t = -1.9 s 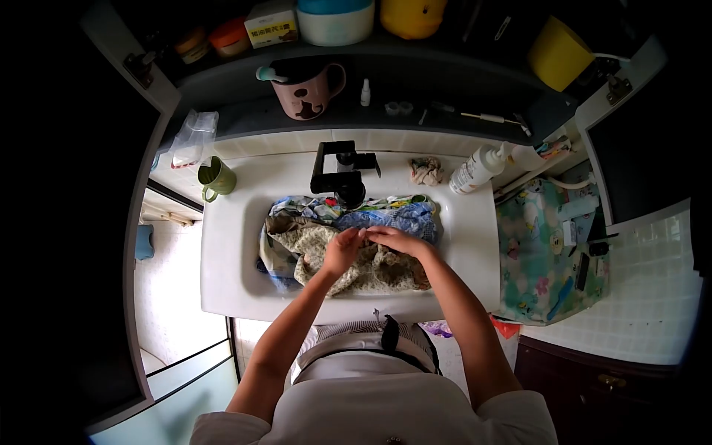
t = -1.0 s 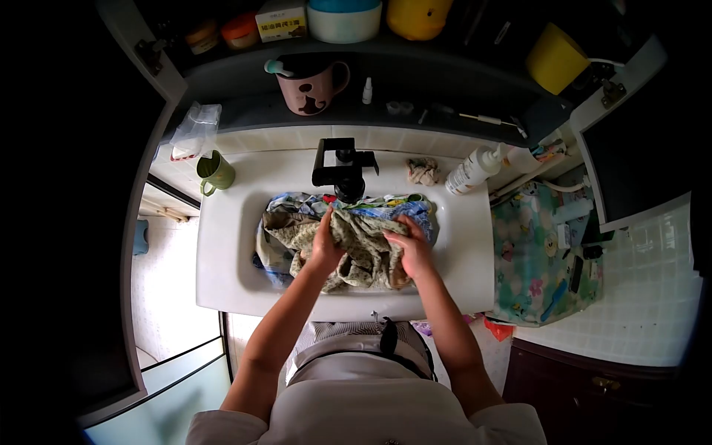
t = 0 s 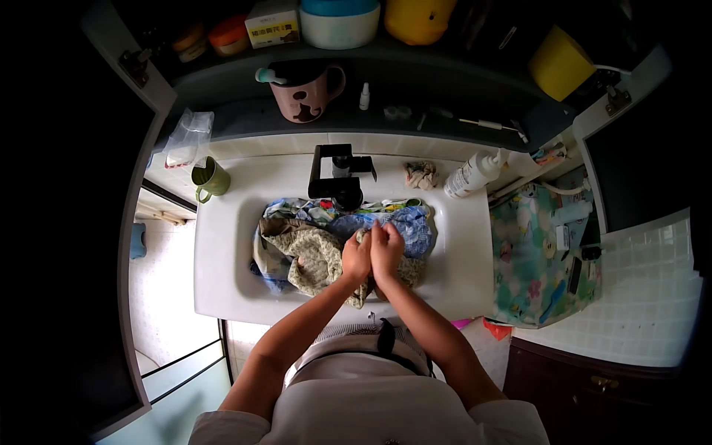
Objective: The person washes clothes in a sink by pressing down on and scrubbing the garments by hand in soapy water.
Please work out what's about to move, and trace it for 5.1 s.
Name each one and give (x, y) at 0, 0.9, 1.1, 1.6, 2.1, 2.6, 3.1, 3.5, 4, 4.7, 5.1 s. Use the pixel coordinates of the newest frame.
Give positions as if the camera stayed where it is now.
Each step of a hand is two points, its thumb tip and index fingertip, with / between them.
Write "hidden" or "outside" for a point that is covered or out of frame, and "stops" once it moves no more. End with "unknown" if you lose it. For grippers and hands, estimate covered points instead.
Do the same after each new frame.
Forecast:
cream floral-print garment: (332, 260) (334, 264) (337, 262) (339, 259) (314, 257) (318, 258) (343, 251) (340, 243) (345, 247) (341, 248) (335, 246)
left hand: (369, 232)/(371, 233) (315, 247)/(310, 234) (306, 246)/(300, 233) (294, 240)/(302, 231) (349, 234)/(342, 233) (356, 239)/(356, 240) (313, 207)/(305, 206) (348, 268)/(329, 260) (311, 239)/(311, 233) (350, 219)/(355, 228) (352, 234)/(360, 236)
right hand: (376, 222)/(380, 238) (375, 266)/(379, 255) (385, 250)/(387, 242) (397, 240)/(394, 232) (355, 226)/(350, 240) (364, 234)/(358, 248) (428, 211)/(415, 214) (369, 268)/(383, 256) (413, 224)/(407, 219) (349, 252)/(356, 255) (354, 228)/(358, 244)

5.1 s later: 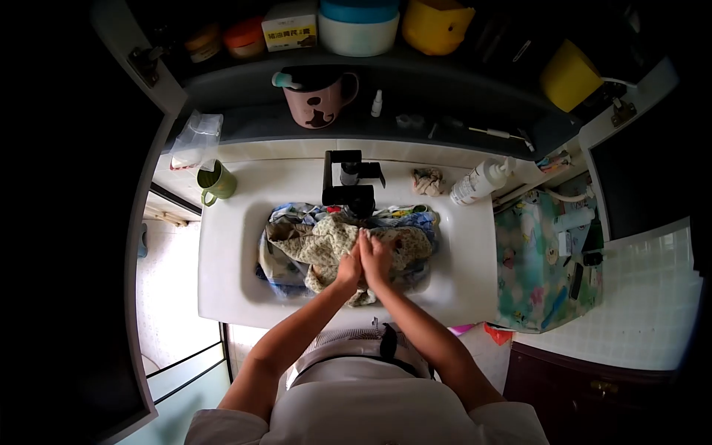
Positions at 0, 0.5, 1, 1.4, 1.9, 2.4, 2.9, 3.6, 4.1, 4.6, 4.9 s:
cream floral-print garment: (343, 251) (345, 250) (341, 252) (366, 252) (373, 264) (378, 261) (356, 255) (354, 257) stops
left hand: (360, 240)/(368, 242) (355, 238)/(365, 246) (368, 248)/(370, 252) (318, 222)/(327, 220) (300, 233)/(313, 227) (299, 247)/(302, 223) (322, 252)/(308, 245) (308, 242)/(315, 244) (358, 235)/(369, 241) (363, 235)/(372, 237) (363, 234)/(371, 247)
right hand: (362, 234)/(365, 249) (359, 243)/(363, 261) (377, 239)/(374, 242) (453, 226)/(445, 230) (490, 224)/(480, 208) (488, 217)/(474, 214) (377, 262)/(399, 245) (388, 247)/(400, 254) (360, 248)/(376, 263) (366, 246)/(371, 260) (368, 247)/(373, 262)

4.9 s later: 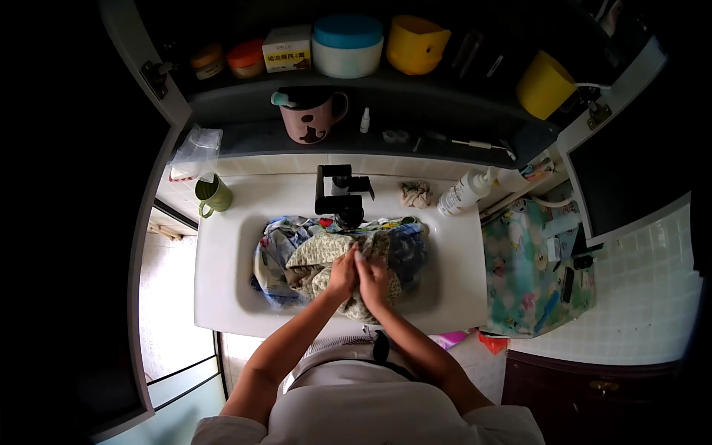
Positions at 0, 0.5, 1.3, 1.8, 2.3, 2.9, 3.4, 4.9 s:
left hand: (353, 244)/(361, 256) (359, 250)/(369, 256) (355, 252)/(366, 253) (348, 249)/(361, 254) (346, 253)/(357, 257) (348, 254)/(358, 258) (304, 244)/(310, 251) (342, 272)/(334, 248)
right hand: (359, 255)/(363, 270) (367, 253)/(368, 269) (363, 247)/(363, 267) (352, 251)/(354, 275) (352, 253)/(358, 277) (355, 248)/(361, 271) (411, 247)/(414, 270) (354, 266)/(359, 244)

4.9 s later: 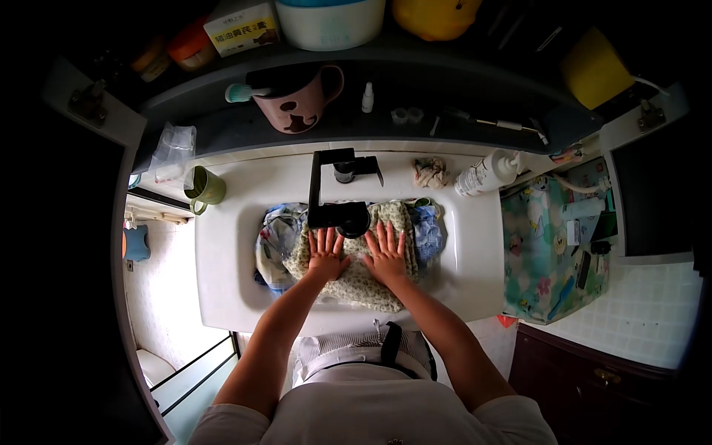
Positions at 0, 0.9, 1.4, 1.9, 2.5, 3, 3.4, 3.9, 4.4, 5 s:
left hand: (350, 260)/(340, 234) (348, 259)/(339, 239) (348, 259)/(343, 232) (355, 283)/(357, 232) (350, 278)/(349, 239) (355, 294)/(343, 254) (353, 286)/(345, 246) (357, 301)/(344, 257) (360, 290)/(341, 253) (355, 289)/(351, 238)
right hand: (363, 256)/(368, 231) (361, 254)/(368, 230) (360, 255)/(366, 228) (366, 281)/(363, 229) (364, 276)/(365, 230) (363, 296)/(370, 252) (369, 275)/(368, 248) (367, 311)/(368, 271) (371, 274)/(370, 249) (358, 284)/(357, 244)

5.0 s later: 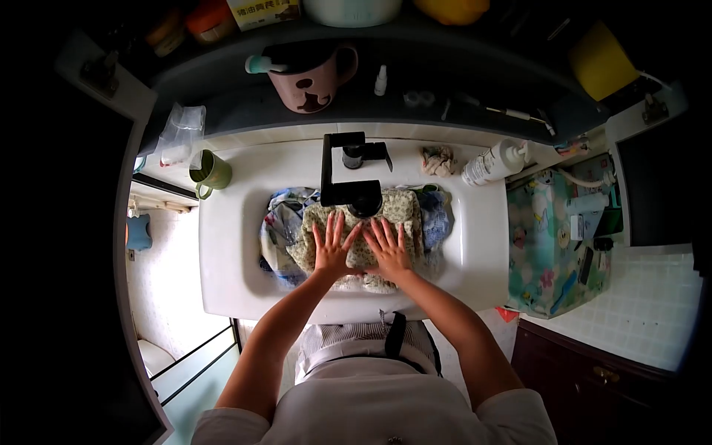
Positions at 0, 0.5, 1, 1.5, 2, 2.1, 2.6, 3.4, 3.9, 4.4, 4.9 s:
left hand: (362, 275)/(358, 224) (349, 269)/(355, 225) (360, 260)/(353, 214) (348, 248)/(349, 222) (343, 268)/(343, 224) (343, 268)/(342, 224) (359, 267)/(358, 218) (356, 263)/(351, 220) (345, 267)/(342, 225) unknown
right hand: (365, 271)/(364, 230) (365, 268)/(366, 229) (373, 251)/(374, 204) (380, 230)/(373, 201) (373, 275)/(371, 231) (373, 274)/(371, 232) (370, 269)/(371, 220) (370, 266)/(376, 223) (371, 266)/(375, 233) (374, 294)/(377, 255) (381, 272)/(376, 244)

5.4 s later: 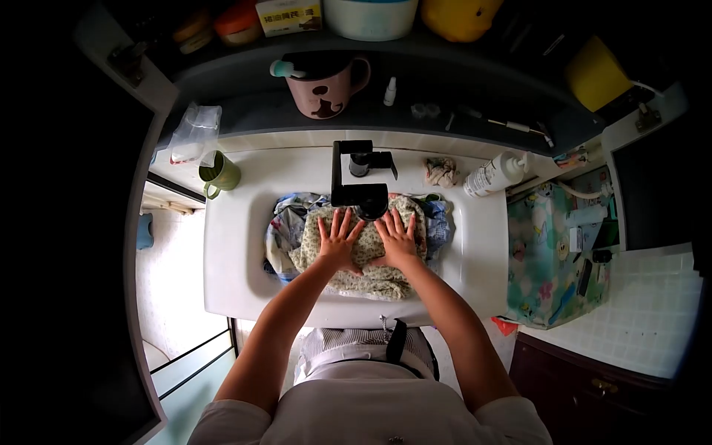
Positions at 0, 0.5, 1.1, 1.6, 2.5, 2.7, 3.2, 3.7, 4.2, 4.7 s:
left hand: (359, 276)/(362, 221) (347, 257)/(356, 229) (336, 282)/(335, 243) (344, 291)/(329, 257) (358, 270)/(351, 227) (355, 271)/(351, 228) (352, 272)/(348, 232) (353, 279)/(341, 244) (352, 285)/(338, 252) (348, 279)/(342, 256)
right hand: (373, 265)/(376, 215) (370, 261)/(374, 214) (370, 280)/(376, 241) (373, 284)/(379, 249) (360, 268)/(361, 227) (361, 265)/(362, 224) (359, 266)/(363, 234) (360, 278)/(361, 248) (366, 289)/(367, 258) (367, 279)/(365, 251)

